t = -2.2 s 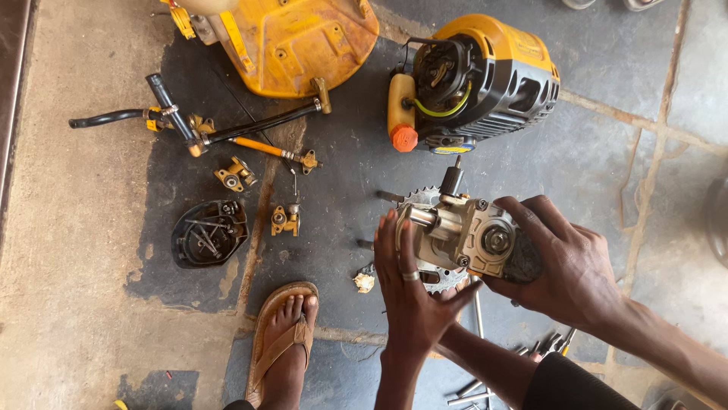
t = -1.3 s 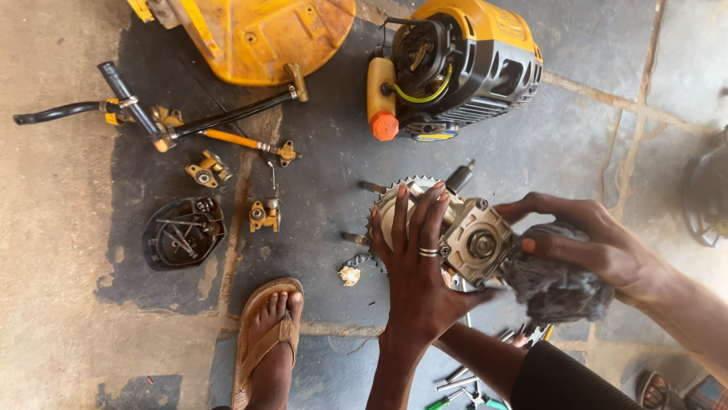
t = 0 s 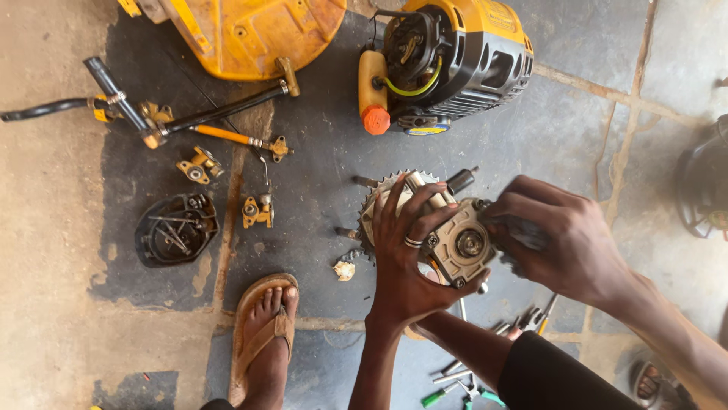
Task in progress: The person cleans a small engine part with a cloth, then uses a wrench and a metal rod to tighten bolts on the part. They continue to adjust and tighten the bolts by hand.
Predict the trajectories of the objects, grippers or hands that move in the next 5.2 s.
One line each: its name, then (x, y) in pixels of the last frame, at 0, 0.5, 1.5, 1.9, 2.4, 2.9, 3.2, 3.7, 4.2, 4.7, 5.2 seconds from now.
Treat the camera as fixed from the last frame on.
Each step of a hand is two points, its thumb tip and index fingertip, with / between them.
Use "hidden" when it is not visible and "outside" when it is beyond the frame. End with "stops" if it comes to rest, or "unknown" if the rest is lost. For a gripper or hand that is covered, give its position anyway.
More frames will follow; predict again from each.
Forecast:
silver metal engine part (pump housing): (446, 233) (439, 242) (451, 243) (437, 250) (442, 263) (447, 262) (462, 260) (499, 250) (475, 258) (512, 254) (484, 257)
blue-grey cleaning rag: (523, 237) (501, 233) (473, 242) (454, 271) (479, 250) (450, 256) (524, 226) (518, 360) (469, 260) (460, 271) (422, 233)
left hand: (489, 273)/(457, 206) (471, 288)/(456, 215) (457, 297)/(450, 218) (440, 304)/(441, 233) (431, 332)/(459, 249) (436, 329)/(468, 248) (465, 320)/(472, 245) (516, 285)/(501, 243) (492, 264)/(479, 265) (546, 263)/(504, 253) (511, 270)/(476, 256)
right hand: (497, 240)/(493, 218) (496, 243)/(487, 212) (443, 282)/(456, 237) (443, 300)/(434, 273) (458, 286)/(454, 236) (435, 261)/(432, 229) (510, 237)/(515, 216) (517, 408)/(478, 383) (448, 292)/(439, 247) (449, 297)/(429, 270) (430, 266)/(405, 226)

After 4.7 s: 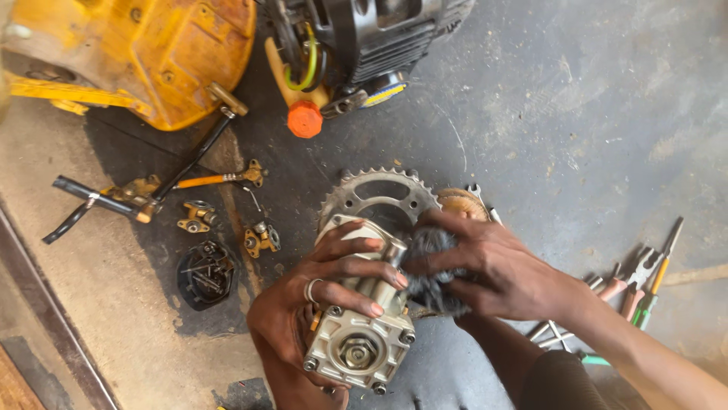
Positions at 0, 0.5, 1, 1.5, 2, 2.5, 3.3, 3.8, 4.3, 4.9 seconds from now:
silver metal engine part (pump housing): (359, 315) (354, 308) (361, 308) (368, 304) (424, 249) (442, 237) (420, 253) (423, 262) (420, 260) (408, 243)
blue-grey cleaning rag: (435, 269) (393, 225) (537, 293) (552, 221) stops
left hand: (401, 327)/(381, 298) (381, 325)/(363, 297) (371, 390)/(368, 290) (378, 384)/(373, 292) (484, 335)/(436, 206) (459, 271)/(405, 153) (370, 305)/(415, 203) (455, 330)/(423, 189) (441, 310)/(413, 202) (408, 245)/(431, 178)
right hand: (456, 285)/(411, 266) (441, 243)/(379, 218) (546, 300)/(526, 273) (524, 211)/(534, 170) (467, 344)/(480, 203) (430, 281)/(446, 185) (452, 301)/(409, 241) (438, 322)/(443, 243) (450, 307)/(455, 233) (488, 289)/(525, 231)

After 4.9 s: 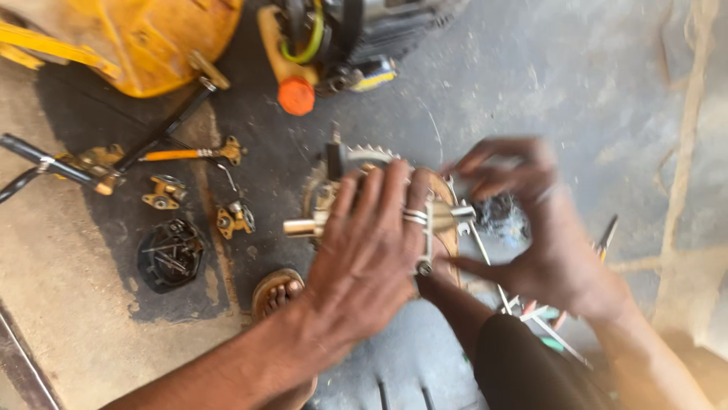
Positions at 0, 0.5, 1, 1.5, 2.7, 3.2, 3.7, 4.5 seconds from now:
silver metal engine part (pump housing): (387, 222) (372, 211) (366, 196) (360, 175) (382, 142) (382, 128) (378, 128) (395, 138)
long T-handle socket wrench: (486, 257) (486, 257) (609, 315) outside hidden hidden hidden hidden
left hand: (385, 227)/(412, 162) (405, 244)/(390, 168) (398, 220)/(378, 134) (392, 193)/(372, 104) (415, 160)/(395, 57) (421, 144)/(390, 41) (410, 145)/(383, 41) (421, 153)/(429, 72)
right hand: (457, 262)/(490, 205) (409, 213)/(418, 185) (659, 341)/(634, 277) outside unknown

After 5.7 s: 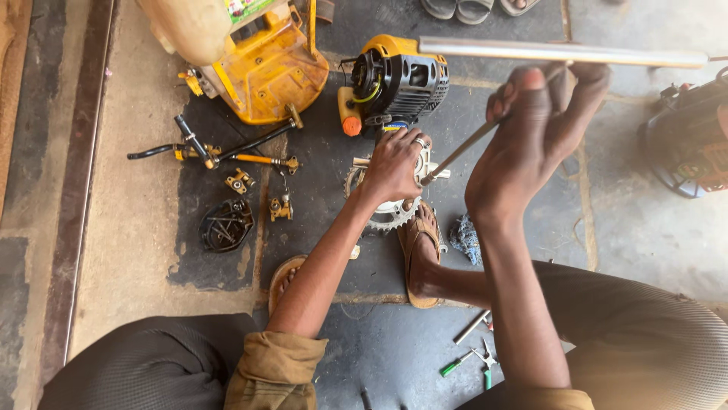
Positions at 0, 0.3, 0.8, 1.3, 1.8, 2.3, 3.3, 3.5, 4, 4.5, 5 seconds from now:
long T-handle socket wrench: (486, 129) (469, 146) (484, 132) (490, 142) (505, 120) (515, 129) (512, 96) (510, 92) (514, 78) (506, 75) (502, 74)
left hand: (415, 188)/(424, 138) (414, 184)/(423, 144) (416, 180)/(424, 138) (415, 181)/(425, 138) (416, 179)/(424, 140) (415, 177)/(424, 134) stops
right hand: (542, 76)/(549, 66) (544, 56)/(522, 43) (584, 81)/(537, 76) (609, 58)/(549, 51) (585, 90)/(563, 64) (621, 61)/(547, 119) (645, 59)/(582, 51) (635, 52)/(576, 51) (627, 14)/(594, 25) (632, 13)/(598, 20) (623, 36)/(586, 45)

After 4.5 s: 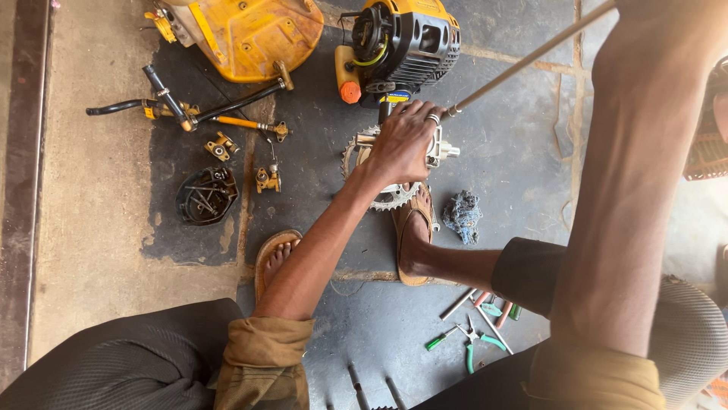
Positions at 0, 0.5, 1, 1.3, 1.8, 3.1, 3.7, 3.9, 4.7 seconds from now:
long T-handle socket wrench: (548, 47) (548, 46) (522, 58) (525, 73) hidden (546, 49) (551, 58) (560, 54) (577, 69)
left hand: (416, 156)/(434, 108) (419, 160)/(435, 109) (423, 159)/(438, 126) (423, 163)/(440, 123) (428, 175)/(447, 111) (425, 173)/(450, 113) (426, 173)/(449, 113) (423, 168)/(439, 109) (415, 164)/(424, 99)
right hand: outside (709, 6)/(658, 15) (672, 48)/(619, 58) (686, 30)/(628, 45) unknown

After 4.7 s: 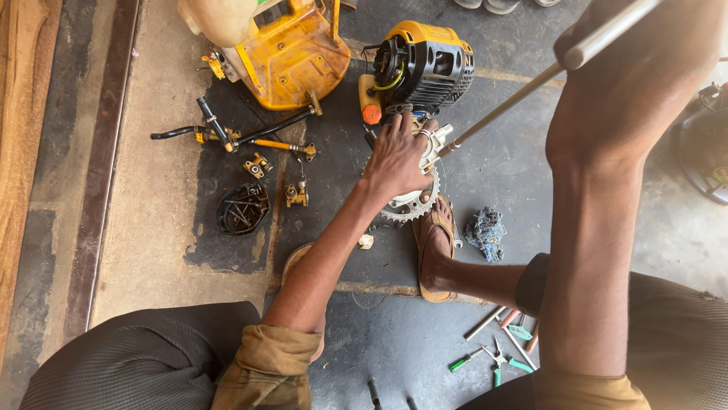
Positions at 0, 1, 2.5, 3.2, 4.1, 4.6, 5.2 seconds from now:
long T-handle socket wrench: (535, 84) (506, 100) (494, 99) (499, 97) (511, 77) (473, 100) (477, 100)
left hand: (423, 179)/(430, 118) (428, 173)/(435, 121) (422, 170)/(438, 128) (423, 175)/(433, 130) (431, 172)/(415, 122) (434, 166)/(411, 116) (433, 165)/(403, 116)
right hand: (692, 10)/(625, 29) (589, 38)/(579, 61) (522, 43)/(538, 34) (521, 54)/(551, 76) (554, 22)/outside (535, 26)/outside (548, 25)/outside

